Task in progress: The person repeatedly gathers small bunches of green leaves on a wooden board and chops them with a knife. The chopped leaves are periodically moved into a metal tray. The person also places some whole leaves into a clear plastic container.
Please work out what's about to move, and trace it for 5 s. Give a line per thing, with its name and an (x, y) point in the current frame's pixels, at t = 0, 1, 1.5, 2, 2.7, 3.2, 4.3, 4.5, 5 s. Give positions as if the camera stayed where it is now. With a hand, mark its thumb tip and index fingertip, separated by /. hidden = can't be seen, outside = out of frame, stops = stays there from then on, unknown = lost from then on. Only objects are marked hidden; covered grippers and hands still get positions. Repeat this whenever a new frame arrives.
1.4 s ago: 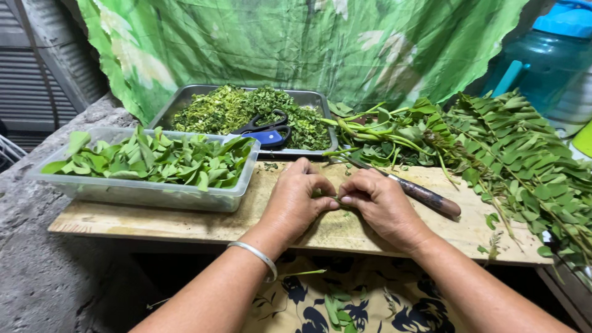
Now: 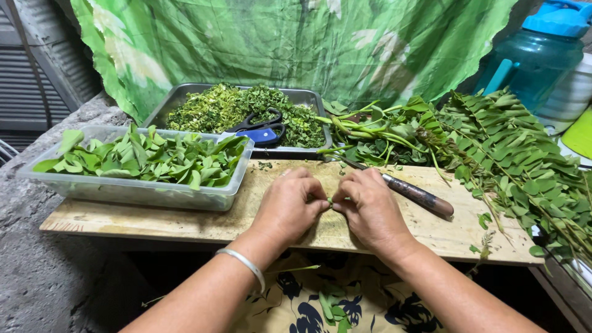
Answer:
small knife with dark wooden handle: (390, 181) (382, 177) (378, 195) (371, 224) (369, 220) (358, 215) (370, 228) (359, 223) (367, 226)
small rolled bunch of green leaves: (330, 202) (338, 198) (342, 199) (337, 197) stops
left hand: (327, 205)/(320, 200) (335, 202)/(325, 199) (341, 202)/(336, 198) (338, 198)/(334, 198) (336, 199)/(334, 200) (336, 198)/(334, 199) (333, 199)/(330, 200) stops
right hand: (335, 207)/(341, 199) (372, 188)/(373, 176) (395, 207)/(389, 203) (376, 241)/(375, 217) (372, 231)/(371, 211) (365, 232)/(361, 212) (378, 243)/(370, 218) (366, 238)/(360, 215) (375, 245)/(369, 219)

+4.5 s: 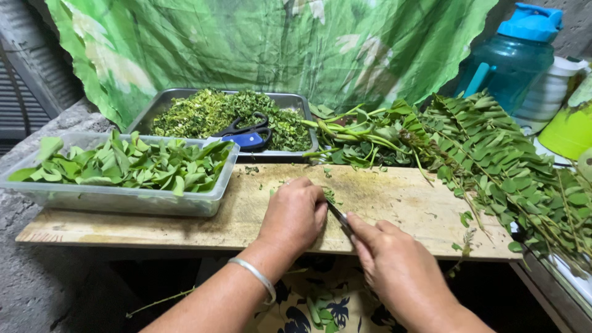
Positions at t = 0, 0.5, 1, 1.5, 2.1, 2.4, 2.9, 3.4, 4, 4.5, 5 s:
small knife with dark wooden handle: (347, 225) (354, 228) (346, 218) (336, 214) (344, 224) (341, 212) (346, 230) (349, 228) (341, 217) (332, 221) (348, 232)
right hand: (354, 240)/(348, 217) (363, 247)/(357, 222) (351, 232)/(346, 210) (344, 229)/(339, 207) (352, 240)/(345, 217) (346, 220)/(343, 212) (359, 250)/(352, 228) (358, 241)/(353, 221) (346, 226)/(344, 212) (340, 235)/(335, 217) (354, 246)/(347, 222)

